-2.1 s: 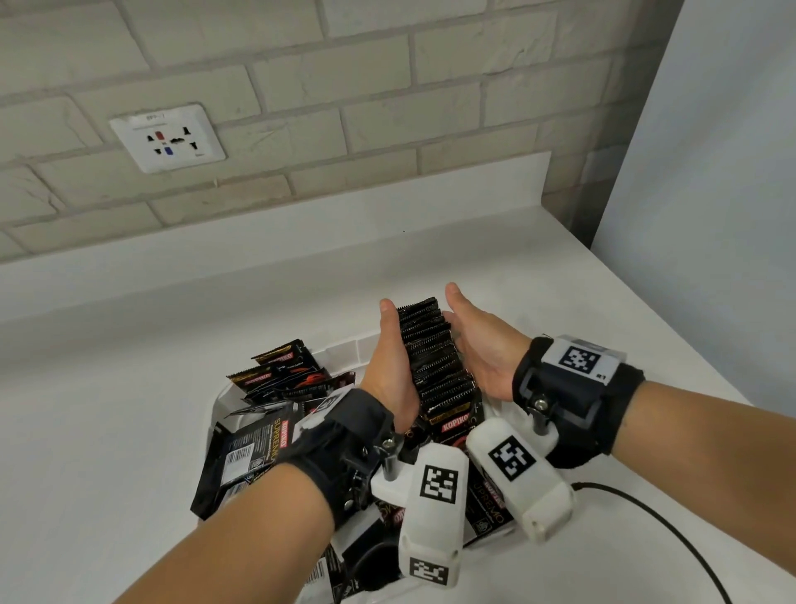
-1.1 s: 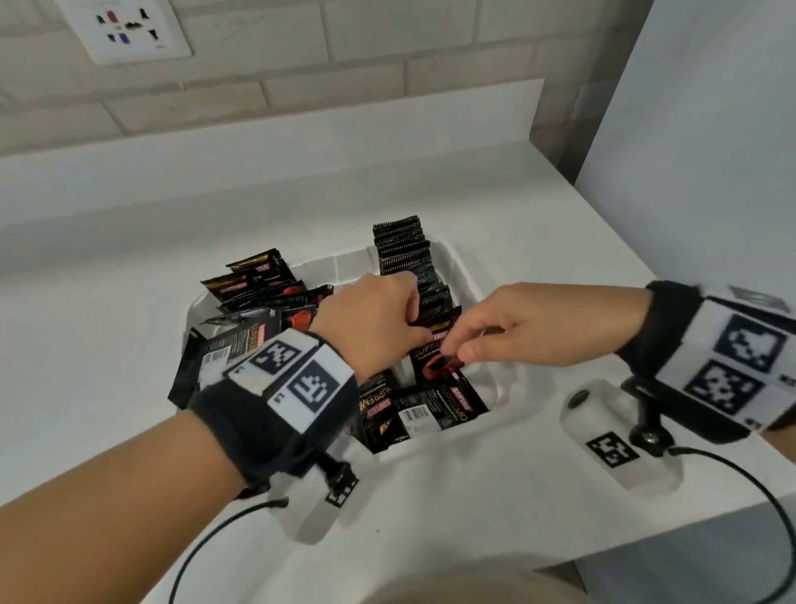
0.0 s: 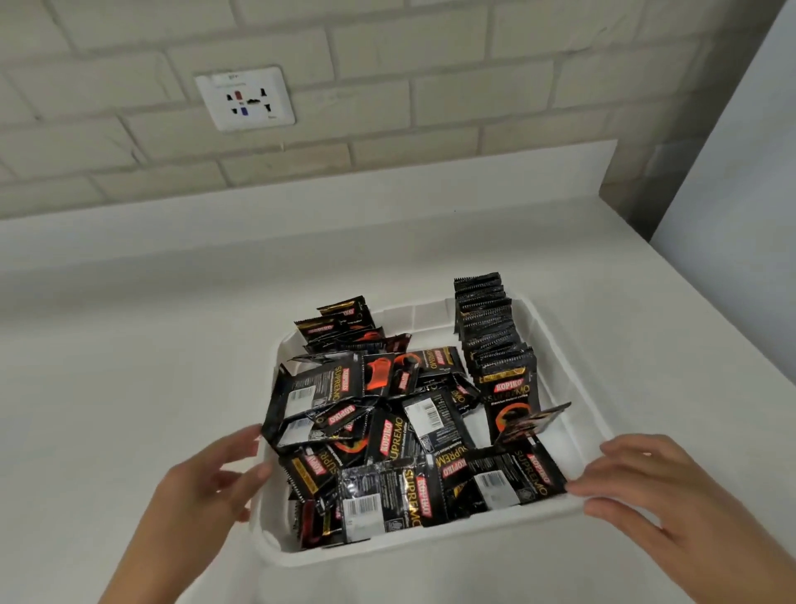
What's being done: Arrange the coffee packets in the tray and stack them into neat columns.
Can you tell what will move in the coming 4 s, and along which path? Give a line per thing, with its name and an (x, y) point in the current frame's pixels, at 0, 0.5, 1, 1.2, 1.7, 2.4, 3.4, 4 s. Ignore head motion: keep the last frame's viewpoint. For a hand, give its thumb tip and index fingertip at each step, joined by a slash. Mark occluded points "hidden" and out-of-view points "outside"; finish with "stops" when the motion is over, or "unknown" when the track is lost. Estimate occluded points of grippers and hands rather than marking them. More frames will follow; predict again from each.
bunch of black Kopiko coffee packets: (388, 371) (388, 371) (424, 376) (456, 374) (447, 378) (442, 391) (400, 323) (406, 324)
left hand: (271, 466)/(273, 428) (285, 468)/(281, 423) (437, 393)/(455, 353) (464, 430)/(452, 361) (471, 434)/(445, 366) (447, 452)/(452, 406) (407, 371)/(412, 308) (403, 340)/(401, 315)
right hand: (582, 489)/(556, 488) (591, 517)/(561, 488) (590, 531)/(558, 503) (595, 522)/(558, 499) (604, 524)/(566, 503) (571, 474)/(554, 467) (682, 499)/(595, 423) (441, 337)/(445, 311)

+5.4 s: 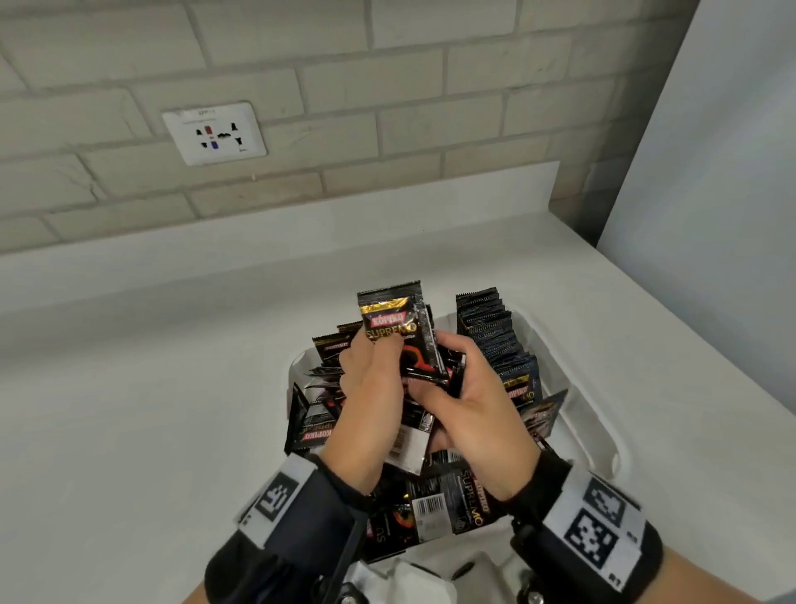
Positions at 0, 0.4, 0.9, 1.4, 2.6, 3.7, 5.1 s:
bunch of black Kopiko coffee packets: (400, 342) (406, 370) (384, 366) (316, 365) (364, 371) (368, 379) (248, 350)
black Kopiko coffee packet: hidden (411, 428) (404, 429) (440, 381) (390, 387) (415, 402) (406, 331)
left hand: (407, 325)/(415, 318) (417, 357)/(408, 344) (385, 357)/(399, 344) (314, 355)/(318, 342) (373, 374)/(390, 341) (438, 439)/(407, 369) (268, 365)/(268, 341)
right hand: (404, 377)/(418, 333) (408, 389)/(408, 344) (401, 410)/(430, 335) (453, 410)/(451, 393) (386, 421)/(368, 392) (414, 385)/(418, 353) (420, 313)/(421, 316)

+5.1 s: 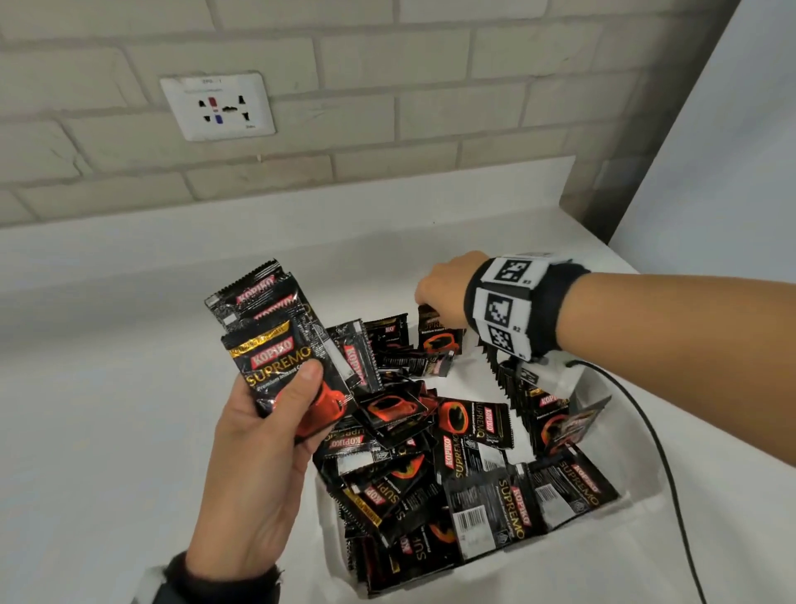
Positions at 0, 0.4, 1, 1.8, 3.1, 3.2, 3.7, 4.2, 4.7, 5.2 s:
bunch of black Kopiko coffee packets: (284, 352) (249, 349) (220, 364) (314, 391) (530, 378) (527, 390) (537, 364) (597, 333) (540, 346) (500, 377)
black Kopiko coffee packet: (410, 364) (410, 364) (382, 373) (351, 271) (580, 461) (581, 480) (598, 435) (671, 408) (592, 403) (584, 444)
left hand: (308, 370)/(303, 342) (274, 357)/(267, 337) (245, 371)/(242, 348) (361, 411)/(336, 347) (587, 442)/(526, 348) (594, 469)/(542, 371) (617, 385)/(539, 319) (651, 372)/(608, 315) (600, 372)/(553, 323) (588, 428)/(519, 357)
right hand: (446, 310)/(446, 313) (434, 302)/(434, 292) (412, 341)/(411, 341) (432, 243)/(427, 251) (604, 430)/(554, 376) (584, 444)/(581, 405) (688, 442)/(691, 387) (791, 380)/(669, 359) (686, 415)/(617, 322) (532, 401)/(545, 352)

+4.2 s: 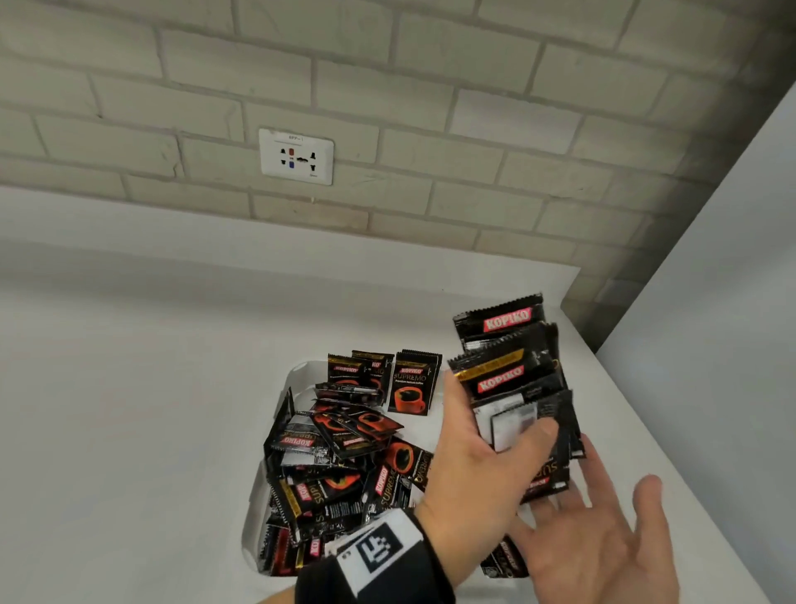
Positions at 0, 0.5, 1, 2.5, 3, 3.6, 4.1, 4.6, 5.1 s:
bunch of black Kopiko coffee packets: (512, 392) (475, 398) (432, 411) (370, 386) (355, 373) (347, 363) (263, 327) (241, 327) (302, 353)
black Kopiko coffee packet: (529, 446) (488, 443) (466, 466) (431, 392) (426, 393) (442, 414) (412, 378) (405, 389) (402, 374)
black Kopiko coffee packet: hidden hidden hidden (368, 380) (357, 379) (351, 373) (267, 337) (244, 338) (307, 362)
left hand: (549, 437)/(521, 378) (516, 432)/(492, 383) (486, 467)/(456, 403) (406, 396)/(429, 405) (408, 425)/(405, 391) (397, 422)/(402, 396) (313, 391)/(322, 335) (304, 380)/(305, 342) (347, 401)/(353, 371)
right hand: (676, 486)/(593, 450) (552, 466)/(540, 395) (452, 437)/(474, 401) (435, 422)/(446, 427) (489, 452)/(447, 436) (436, 413)/(424, 381) (423, 349)/(401, 347) (423, 359)/(403, 360) (386, 325)/(394, 320)

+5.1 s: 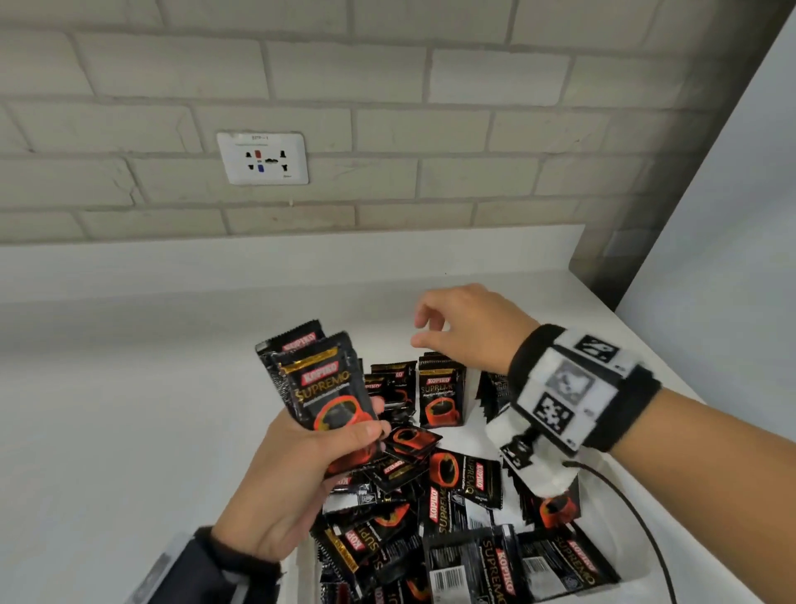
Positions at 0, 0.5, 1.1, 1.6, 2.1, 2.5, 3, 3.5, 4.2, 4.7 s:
bunch of black Kopiko coffee packets: (323, 392) (386, 398) (366, 394) (366, 398) (378, 395) (307, 366) (291, 379) (308, 384) (334, 395) (341, 382)
black Kopiko coffee packet: (331, 401) (433, 394) (497, 410) (443, 457) (451, 452) (462, 410) (443, 412) (452, 407) (469, 427) (469, 427)
black Kopiko coffee packet: hidden hidden hidden hidden (398, 401) (334, 393) (314, 400) (336, 399) (363, 412) (438, 403)
black Kopiko coffee packet: hidden hidden hidden hidden (357, 355) (269, 326) (249, 340) (272, 346) (297, 364) (340, 373)
left hand: (387, 439)/(384, 399) (417, 399)/(430, 391) (395, 400)/(393, 371) (388, 396)/(408, 386) (430, 437)/(424, 396) (338, 373)/(358, 361) (319, 391)/(340, 375) (337, 397)/(359, 389) (367, 416)/(382, 403) (374, 390)/(396, 392)
right hand: (407, 336)/(412, 327) (409, 390)/(417, 357) (464, 389)/(448, 359) (419, 425)/(416, 382) (417, 407)/(416, 355) (447, 370)/(436, 349) (441, 376)/(438, 372) (453, 366)/(451, 370) (433, 344)/(440, 340) (424, 383)/(435, 362)

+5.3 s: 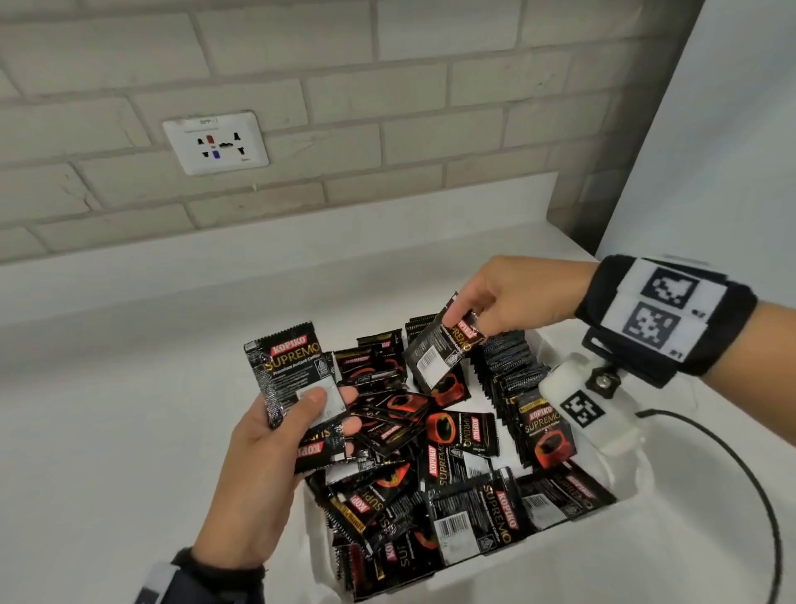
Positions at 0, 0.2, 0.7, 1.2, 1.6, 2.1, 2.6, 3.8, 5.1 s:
bunch of black Kopiko coffee packets: (298, 386) (290, 389) (287, 384) (295, 389) (327, 388) (352, 396) (345, 385) (365, 398) (315, 394)
black Kopiko coffee packet: (442, 345) (442, 349) (434, 369) (429, 365) (441, 376) (441, 376) (441, 376) (441, 376) hidden
black Kopiko coffee packet: (295, 377) (287, 379) (286, 375) (293, 378) (328, 379) (417, 305) (462, 322) (413, 366) (441, 373)
left hand: (324, 394)/(335, 373) (316, 401)/(330, 374) (314, 398)/(330, 375) (318, 404)/(332, 378) (353, 404)/(355, 373) (373, 377)/(375, 356) (360, 393)/(351, 382) (387, 411)/(369, 371) (318, 436)/(294, 362)
right hand: (467, 323)/(435, 322) (453, 330)/(429, 325) (432, 347)/(453, 343) (430, 345)/(454, 341) (402, 310)/(408, 300) (409, 289)/(424, 281) (449, 301)/(455, 299) (418, 322)/(414, 284) (431, 348)/(428, 338)

